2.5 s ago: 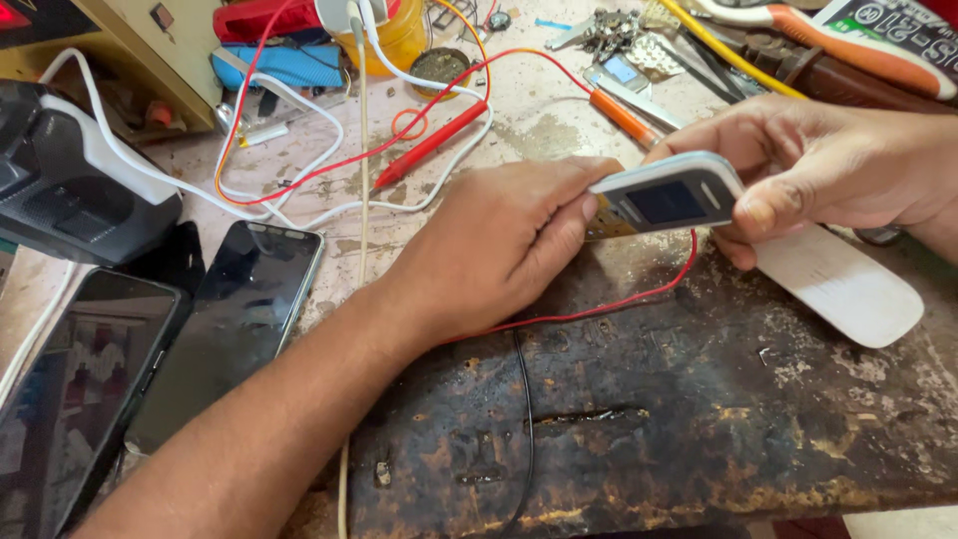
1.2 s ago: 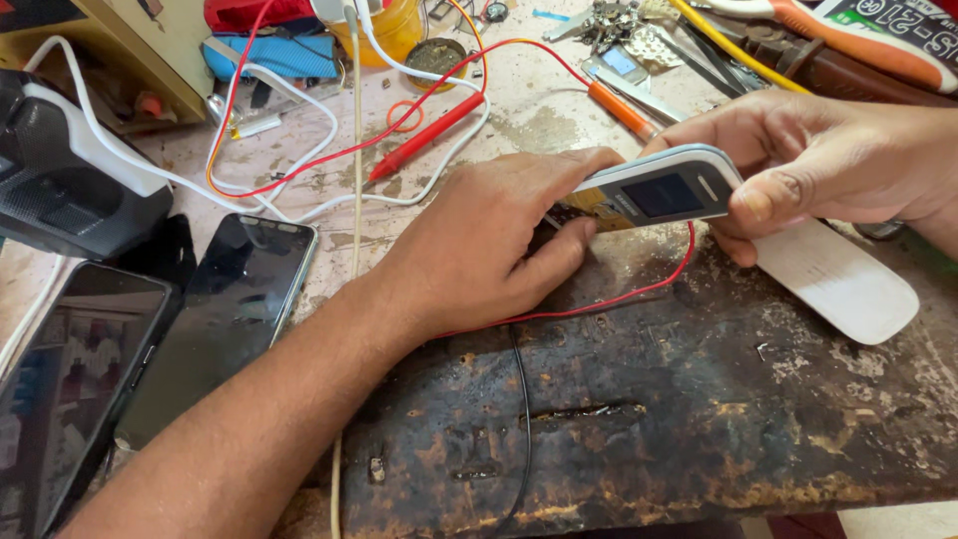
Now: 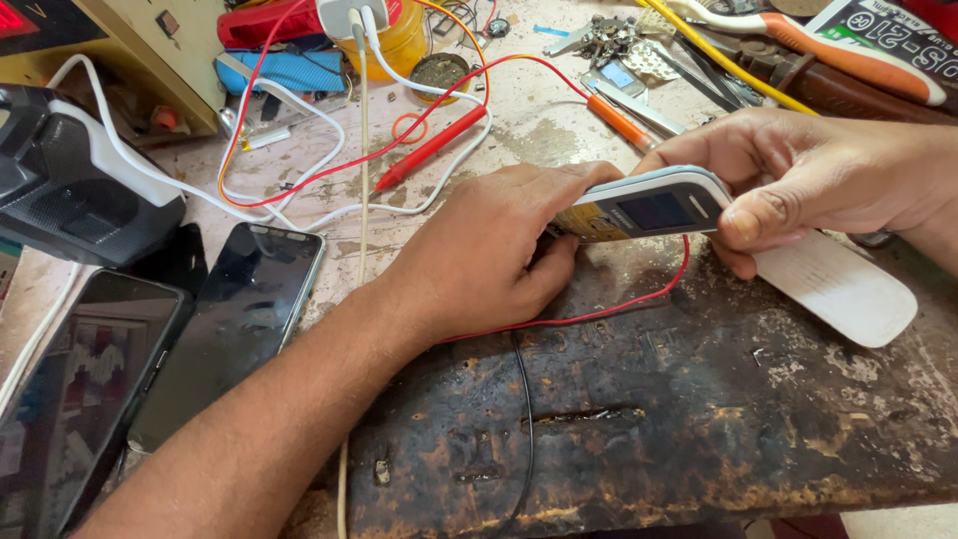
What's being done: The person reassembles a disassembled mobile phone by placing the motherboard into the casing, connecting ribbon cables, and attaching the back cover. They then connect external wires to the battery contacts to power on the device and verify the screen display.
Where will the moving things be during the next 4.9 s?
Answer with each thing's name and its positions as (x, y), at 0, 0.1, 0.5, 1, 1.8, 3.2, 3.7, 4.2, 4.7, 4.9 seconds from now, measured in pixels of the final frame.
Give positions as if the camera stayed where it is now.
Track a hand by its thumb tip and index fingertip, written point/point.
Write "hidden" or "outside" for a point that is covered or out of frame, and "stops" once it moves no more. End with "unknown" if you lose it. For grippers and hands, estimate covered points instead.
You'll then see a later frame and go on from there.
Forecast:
left hand: (569, 247)/(614, 167) (569, 248)/(613, 170) (568, 248)/(612, 165) (563, 247)/(615, 166) (567, 265)/(616, 157) (571, 264)/(617, 131) (587, 265)/(612, 129) (593, 256)/(614, 136) (593, 259)/(613, 135) (580, 253)/(613, 135)

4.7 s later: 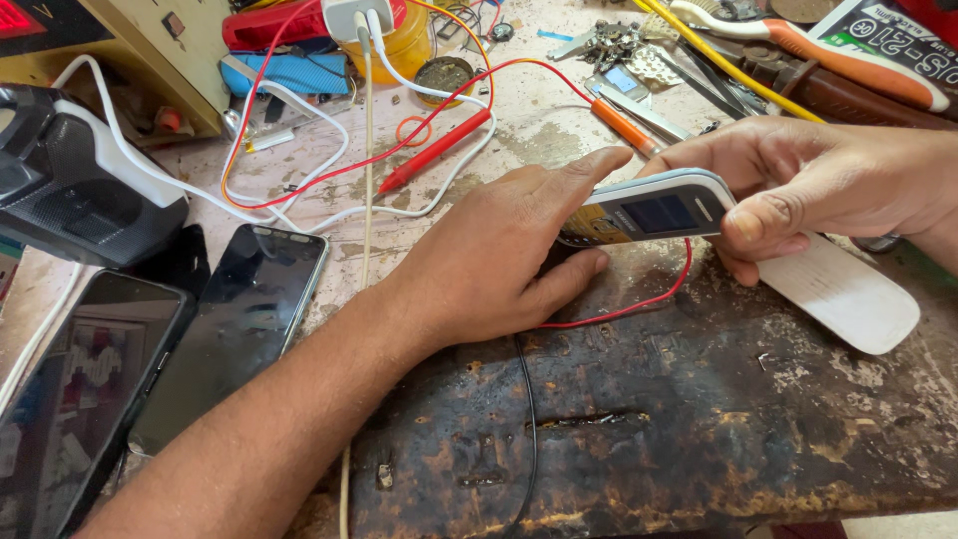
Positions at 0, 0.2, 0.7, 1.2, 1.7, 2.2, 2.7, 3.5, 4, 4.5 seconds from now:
left hand: (600, 262)/(622, 139) (588, 257)/(622, 139) (581, 257)/(622, 139) (580, 254)/(621, 140) (580, 255)/(621, 139) (580, 254)/(622, 137) (578, 255)/(623, 138) (578, 255)/(619, 137) (578, 256)/(620, 137) (597, 228)/(629, 169)

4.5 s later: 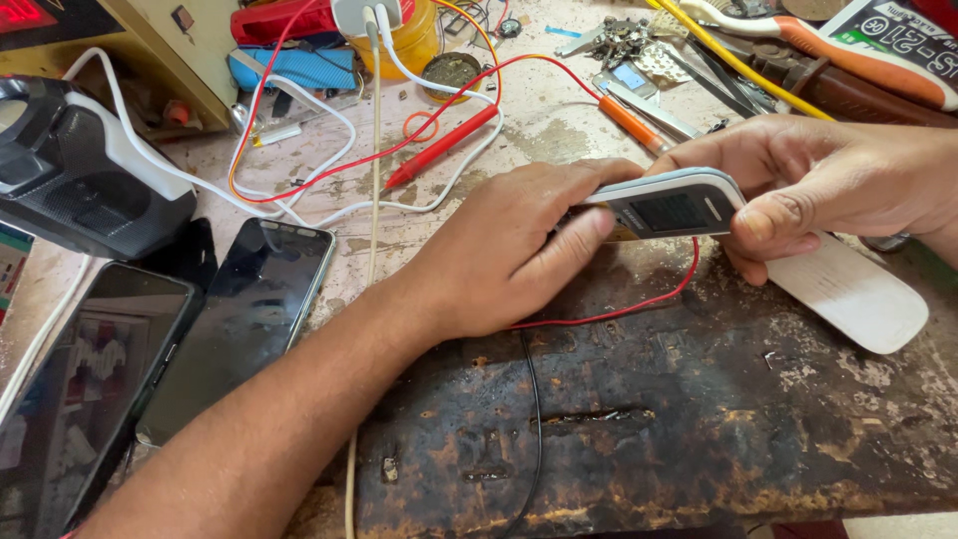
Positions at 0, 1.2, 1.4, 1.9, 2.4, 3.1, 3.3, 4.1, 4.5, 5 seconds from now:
white keypad phone: (651, 208) (654, 202) (653, 202) (656, 207) (676, 211) (681, 218) (681, 216) (674, 219) stops
red power wire: (644, 305) (645, 303) (645, 304) (648, 309) (670, 313) (667, 319) (668, 318) (667, 320) stops
white phone back cover: (844, 292) (844, 292) (844, 292) (844, 292) (843, 301) (874, 298) (871, 301) (879, 300) stops
left hand: (606, 223)/(638, 164) (600, 209)/(616, 189) (603, 241)/(614, 188) (616, 252)/(615, 193) (640, 270)/(620, 225) (638, 231)/(637, 241) (640, 224)/(640, 241) (634, 265)/(631, 234) (637, 267)/(626, 232) (656, 268)/(635, 241)
right hand: (734, 236)/(647, 204) (746, 217)/(652, 207) (748, 213)/(653, 206) (750, 218)/(657, 212) (791, 182)/(732, 234) (792, 168)/(754, 257) (786, 169)/(776, 255) (784, 161)/(820, 235) (778, 156)/(781, 247) (776, 170)/(799, 250)

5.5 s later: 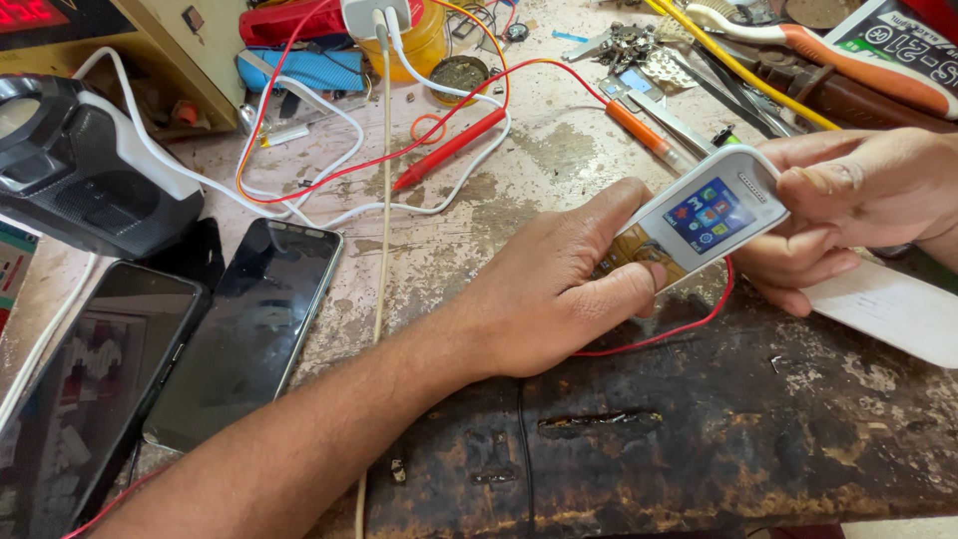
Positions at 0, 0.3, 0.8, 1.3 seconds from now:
white keypad phone: (681, 229) (680, 226) (679, 227) (657, 201)
red power wire: (674, 331) (675, 329) (675, 332) (662, 303)
white phone back cover: (888, 310) (888, 310) (888, 310) (808, 286)
left hand: (659, 272)/(648, 245) (658, 288)/(640, 244) (649, 291)/(625, 246) (657, 270)/(635, 219)
right hand: (780, 175)/(745, 256) (784, 171)/(780, 252) (782, 180)/(810, 251) (756, 150)/(671, 174)

